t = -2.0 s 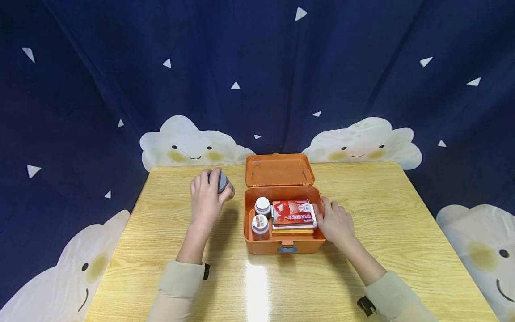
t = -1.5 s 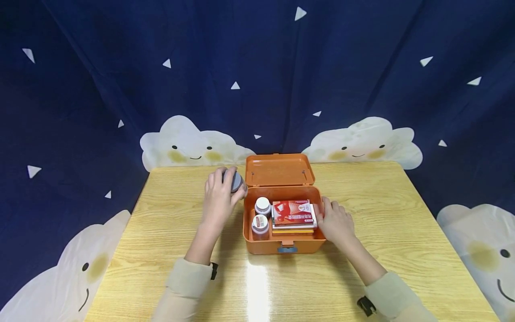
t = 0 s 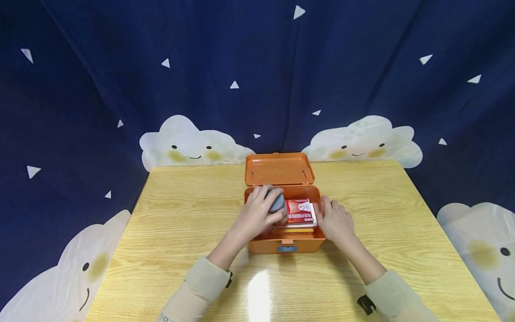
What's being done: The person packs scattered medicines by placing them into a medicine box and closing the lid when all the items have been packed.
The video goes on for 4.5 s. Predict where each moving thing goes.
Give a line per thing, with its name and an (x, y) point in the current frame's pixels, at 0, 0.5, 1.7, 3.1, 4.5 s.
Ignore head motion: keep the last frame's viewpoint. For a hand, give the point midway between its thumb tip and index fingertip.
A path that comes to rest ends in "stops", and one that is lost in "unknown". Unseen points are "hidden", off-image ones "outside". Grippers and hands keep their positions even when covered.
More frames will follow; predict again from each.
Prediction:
small jar with grey cap: (277, 205) (281, 213) (283, 221) (285, 227) (287, 230)
left hand: (286, 200) (290, 211) (293, 221) (292, 224) (299, 224)

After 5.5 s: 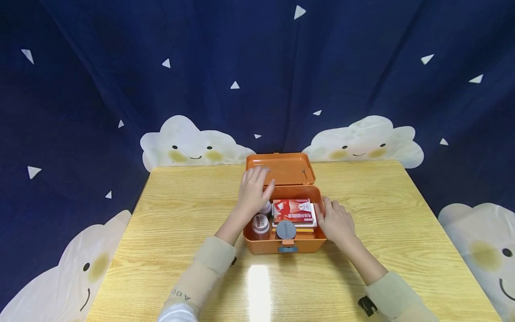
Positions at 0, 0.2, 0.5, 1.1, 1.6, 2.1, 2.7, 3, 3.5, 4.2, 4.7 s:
orange medicine box lid: (280, 169) (280, 169) (280, 169) (280, 169) (280, 169) (280, 167) (280, 159) (281, 156) (284, 161) (287, 175) (286, 186)
left hand: (274, 175) (262, 167) (251, 162) (250, 164) (254, 168) (253, 167) (250, 156) (249, 146) (247, 142) (254, 171) (255, 184)

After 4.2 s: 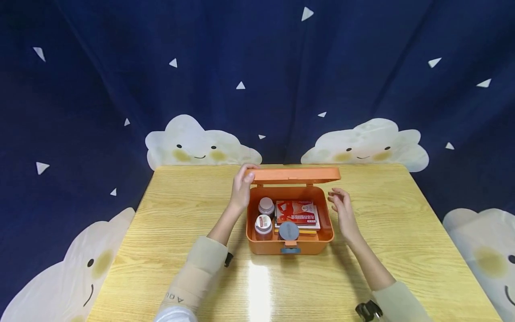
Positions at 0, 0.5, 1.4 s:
orange medicine box lid: (292, 176) (291, 187) hidden
left hand: (258, 172) (259, 185) unknown
right hand: (336, 192) (334, 179) unknown

